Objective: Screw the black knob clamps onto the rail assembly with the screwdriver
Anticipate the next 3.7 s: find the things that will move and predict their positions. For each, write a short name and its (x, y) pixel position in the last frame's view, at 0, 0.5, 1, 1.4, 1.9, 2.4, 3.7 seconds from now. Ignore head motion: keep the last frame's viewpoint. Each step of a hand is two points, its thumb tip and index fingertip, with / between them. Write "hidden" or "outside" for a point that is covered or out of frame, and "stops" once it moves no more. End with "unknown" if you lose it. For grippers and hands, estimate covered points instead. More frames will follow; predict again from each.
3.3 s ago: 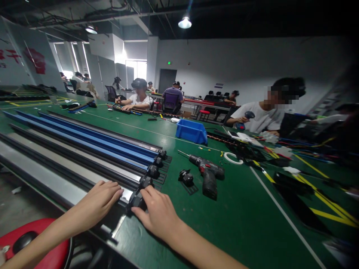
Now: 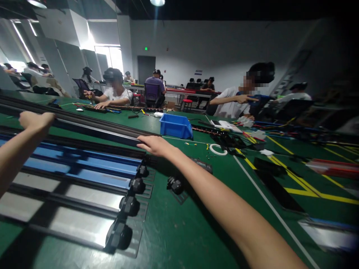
silver rail with black edges: (62, 120) (88, 134) (83, 134) (91, 136) (90, 138) (91, 138) (87, 137)
right hand: (139, 146)/(138, 143) (142, 146)/(144, 146) (141, 148)/(142, 150) (148, 143)/(151, 149) (148, 146)/(150, 150) (143, 146)/(147, 151) (145, 148)/(151, 154)

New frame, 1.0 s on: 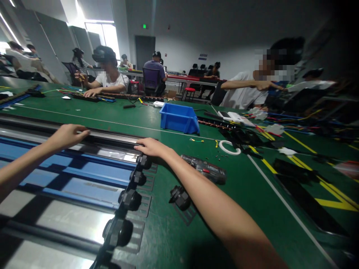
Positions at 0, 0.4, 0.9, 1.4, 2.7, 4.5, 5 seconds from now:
silver rail with black edges: (56, 130) (68, 134) (68, 136) (67, 138) (54, 140) (44, 136) hidden
left hand: (90, 134)/(88, 132) (109, 144)/(106, 143) (107, 144)/(103, 143) unknown
right hand: (135, 148)/(138, 150) (145, 141)/(148, 148) (144, 145)/(148, 149) (138, 145)/(143, 150) (140, 148)/(149, 155) outside outside

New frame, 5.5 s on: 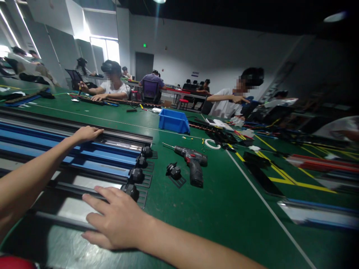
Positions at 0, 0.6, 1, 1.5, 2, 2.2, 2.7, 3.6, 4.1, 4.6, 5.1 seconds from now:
black knob clamp: (174, 173) (174, 173) (174, 173) (174, 173) (174, 173) (174, 173) (174, 173) (174, 173) (173, 172) (171, 171) (167, 158)

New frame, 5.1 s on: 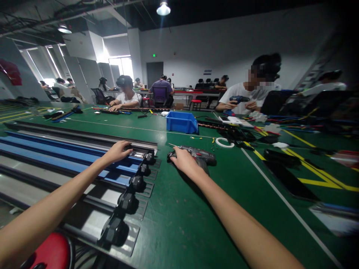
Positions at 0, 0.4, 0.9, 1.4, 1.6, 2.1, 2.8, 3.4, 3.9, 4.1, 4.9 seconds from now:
black knob clamp: (172, 157) (164, 151) (158, 152) (156, 152) (156, 152) (159, 151) stops
right hand: (173, 158)/(174, 152) (166, 159)/(166, 147) (163, 162)/(161, 151) (163, 163)/(159, 151) (163, 163)/(159, 152) (164, 163)/(159, 153) (219, 146)/(220, 145) (214, 143)/(214, 144) (176, 135)/(173, 133) (170, 139)/(167, 139) (169, 144)/(166, 144)

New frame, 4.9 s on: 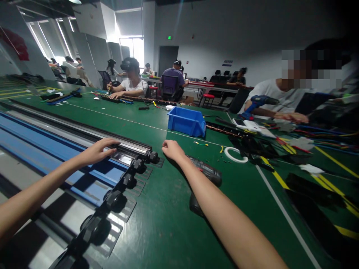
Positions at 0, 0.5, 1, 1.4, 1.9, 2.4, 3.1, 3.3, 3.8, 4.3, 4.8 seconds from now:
right hand: (165, 148)/(163, 147) (166, 148)/(163, 145) (165, 148)/(162, 147) (165, 148)/(163, 148) (167, 148)/(165, 149) (166, 148)/(164, 147) (166, 148)/(164, 147) (166, 148)/(165, 148) (167, 148)/(166, 147) (179, 146)/(177, 144) (199, 178)/(206, 197)

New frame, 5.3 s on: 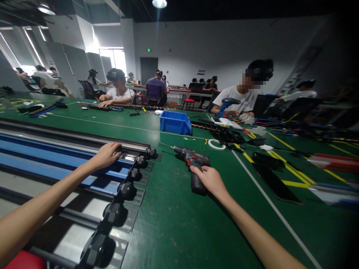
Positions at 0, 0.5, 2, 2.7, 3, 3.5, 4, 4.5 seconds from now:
black and red cordless screwdriver: (196, 163) (192, 160) (192, 154) (192, 154) stops
left hand: (120, 152)/(122, 146) (121, 153)/(122, 147) (150, 151)/(146, 155) stops
right hand: (192, 167)/(200, 178) (193, 159)/(187, 159) (189, 151)/(186, 156) (188, 152)/(183, 155) (187, 152)/(183, 155) (186, 152)/(182, 156) (184, 152)/(183, 157) (183, 152)/(182, 158)

